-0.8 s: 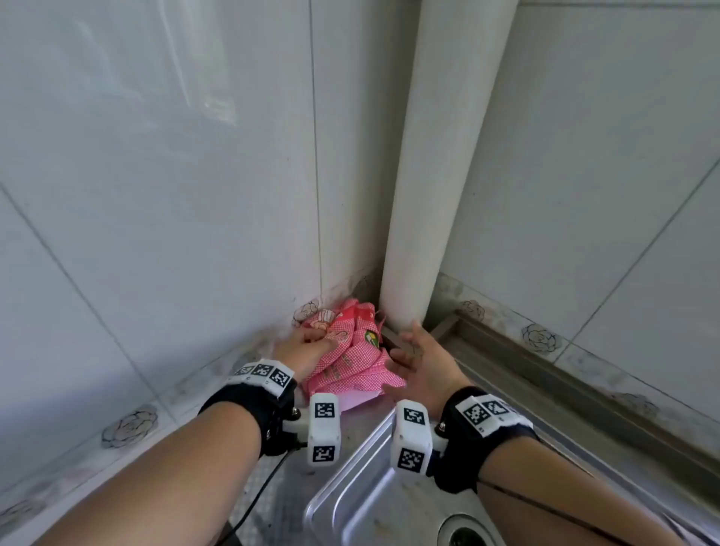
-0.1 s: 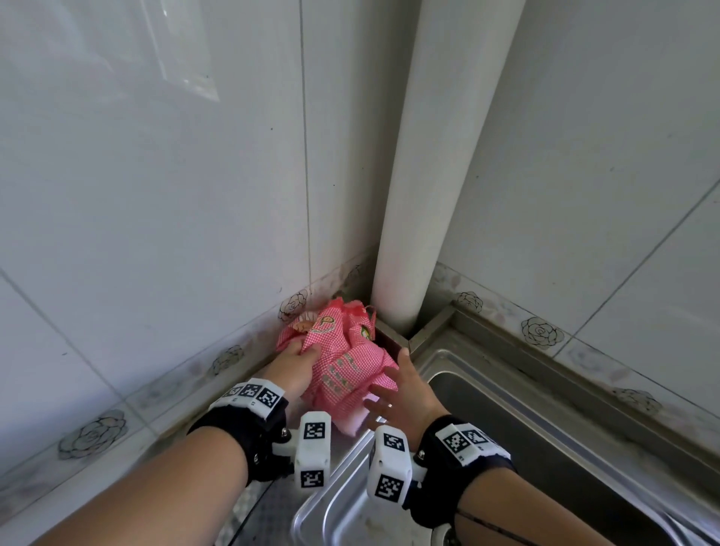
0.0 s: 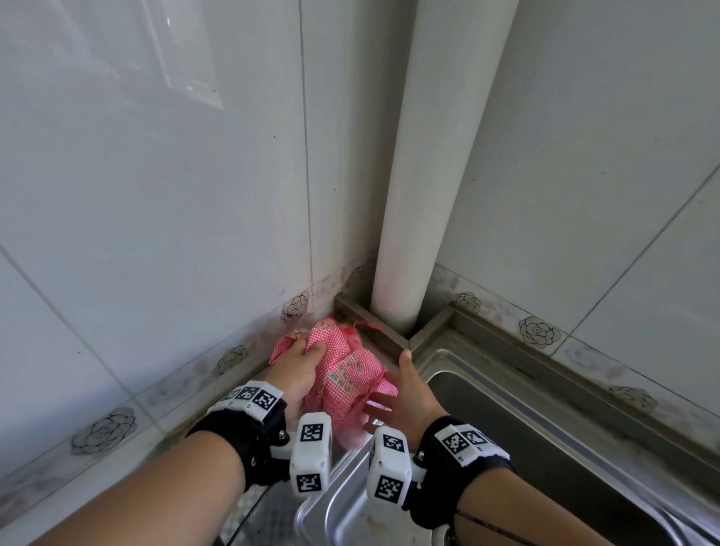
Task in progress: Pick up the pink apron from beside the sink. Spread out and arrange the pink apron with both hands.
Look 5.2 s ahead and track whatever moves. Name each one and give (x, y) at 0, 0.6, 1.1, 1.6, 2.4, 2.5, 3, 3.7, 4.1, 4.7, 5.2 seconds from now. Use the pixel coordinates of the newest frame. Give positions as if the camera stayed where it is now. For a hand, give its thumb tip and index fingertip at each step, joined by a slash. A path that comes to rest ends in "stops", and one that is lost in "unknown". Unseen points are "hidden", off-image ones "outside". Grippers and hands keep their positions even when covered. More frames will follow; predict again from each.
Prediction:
pink checkered apron: (340, 375) (328, 406) (322, 449) outside hidden hidden hidden outside hidden hidden hidden
left hand: (325, 335)/(325, 344) (350, 421)/(358, 420) (246, 459)/(202, 403) outside unknown
right hand: (402, 349)/(371, 372) (379, 385)/(377, 344) (417, 444)/(394, 359) outside/(394, 464) unknown

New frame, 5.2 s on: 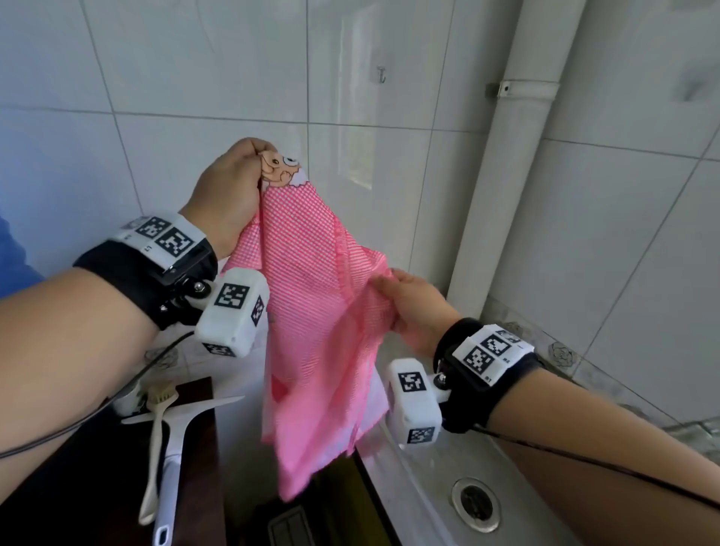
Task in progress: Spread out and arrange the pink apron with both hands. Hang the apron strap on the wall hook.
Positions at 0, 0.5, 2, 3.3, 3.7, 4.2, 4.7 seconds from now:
pink checkered apron: (318, 326) (336, 376) (299, 396) (322, 456) (313, 405) (301, 324) (330, 238)
left hand: (262, 160)/(285, 158) (310, 323)/(334, 298) (333, 230)/(331, 239) (337, 200)/(352, 176) (306, 193)/(314, 190) (316, 119)/(307, 119) (339, 66)/(337, 59)
right hand: (368, 281)/(360, 284) (396, 234)/(385, 239) (295, 289)/(337, 274) (315, 249)/(328, 223) (316, 172)/(310, 177) (346, 125)/(340, 130) (387, 67)/(396, 69)

